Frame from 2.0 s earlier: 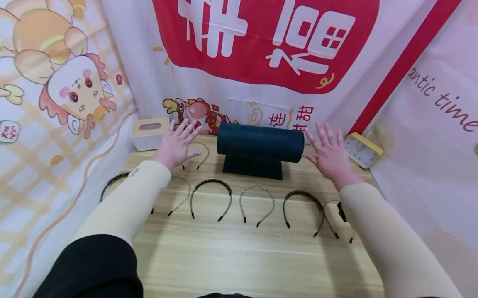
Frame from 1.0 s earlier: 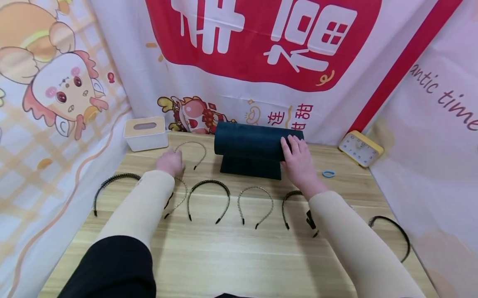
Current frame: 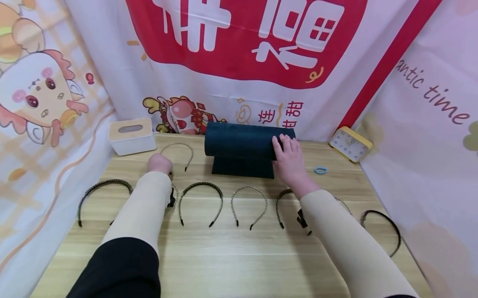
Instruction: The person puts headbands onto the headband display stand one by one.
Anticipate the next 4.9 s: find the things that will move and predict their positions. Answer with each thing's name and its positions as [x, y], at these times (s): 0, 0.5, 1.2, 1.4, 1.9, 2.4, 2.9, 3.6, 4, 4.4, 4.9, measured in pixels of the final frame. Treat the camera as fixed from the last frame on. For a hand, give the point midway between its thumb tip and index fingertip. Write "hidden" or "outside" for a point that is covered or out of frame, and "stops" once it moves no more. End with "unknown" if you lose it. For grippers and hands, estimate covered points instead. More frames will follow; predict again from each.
thin pale gold headband: [178, 143] [173, 130] [177, 125] [179, 127] [182, 127] [189, 122] [193, 125] [206, 124] [221, 128] [223, 130] [225, 137]
left hand: [162, 165] [165, 145] [177, 131] [176, 129] [182, 126] [185, 125] [193, 126] [205, 125] [218, 127] [220, 131] [224, 143]

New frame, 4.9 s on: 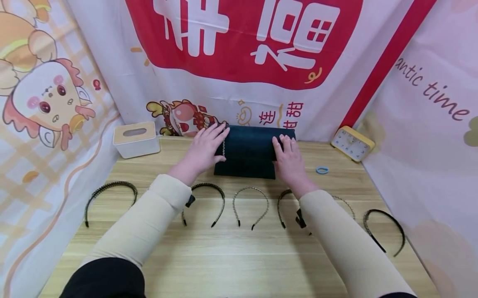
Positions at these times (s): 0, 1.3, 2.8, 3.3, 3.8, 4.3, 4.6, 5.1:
thin pale gold headband: [225, 137] [254, 138] stops
dark brown toothed headband: [114, 183] [114, 183] hidden hidden [140, 148] [179, 131] [201, 126] [223, 131]
left hand: [225, 143] [254, 143] unknown

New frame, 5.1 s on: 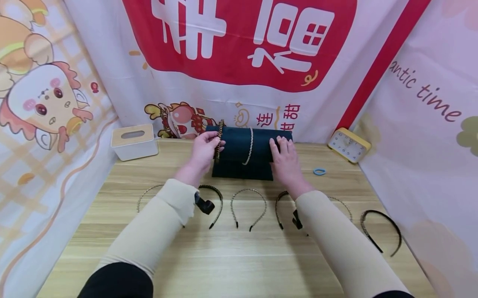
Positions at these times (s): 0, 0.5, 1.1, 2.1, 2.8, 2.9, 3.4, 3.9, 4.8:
dark brown toothed headband: [220, 132] [237, 135] [235, 139] [244, 140] stops
thin pale gold headband: [157, 185] [157, 185] [157, 185] [157, 185] [157, 185] [157, 185] [159, 184] [167, 170] [185, 136]
left hand: [216, 135] [230, 139] [234, 143] [238, 144] [154, 177] [153, 181] [151, 185] unknown

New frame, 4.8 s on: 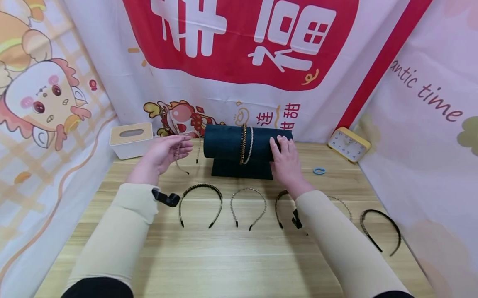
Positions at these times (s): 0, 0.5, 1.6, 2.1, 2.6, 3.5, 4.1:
thin pale gold headband: [185, 135] [198, 130] [231, 132] [231, 132] [230, 138] [238, 139] [237, 139]
left hand: [184, 137] [197, 131] [230, 134] [230, 133] [230, 145] [233, 143] [192, 169]

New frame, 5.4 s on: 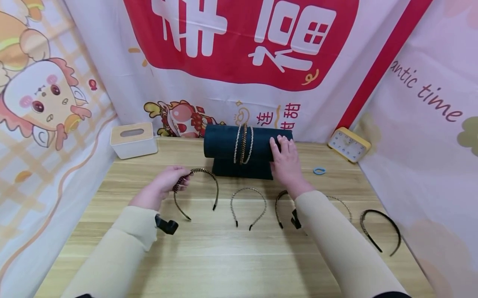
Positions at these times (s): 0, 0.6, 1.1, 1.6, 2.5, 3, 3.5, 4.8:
dark brown toothed headband: [196, 171] [189, 158] [186, 142] [207, 134] [231, 134] [232, 139] stops
thin twisted gold headband: [248, 188] [248, 188] [248, 188] [248, 188] [248, 188] [248, 188] [248, 188] [228, 184]
left hand: [188, 172] [183, 160] [181, 148] [203, 138] [224, 138] [221, 148] [229, 192] [225, 184]

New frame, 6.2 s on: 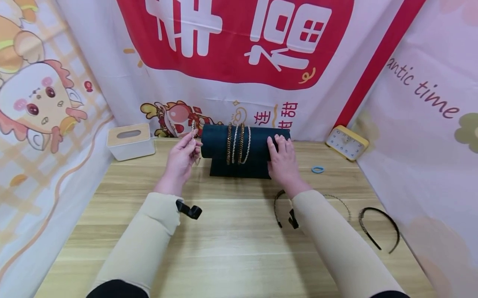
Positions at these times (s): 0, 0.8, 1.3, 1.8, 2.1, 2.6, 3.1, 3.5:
thin twisted gold headband: [193, 132] [211, 131] [218, 137] [221, 138] stops
left hand: [192, 135] [211, 134] [215, 143] stops

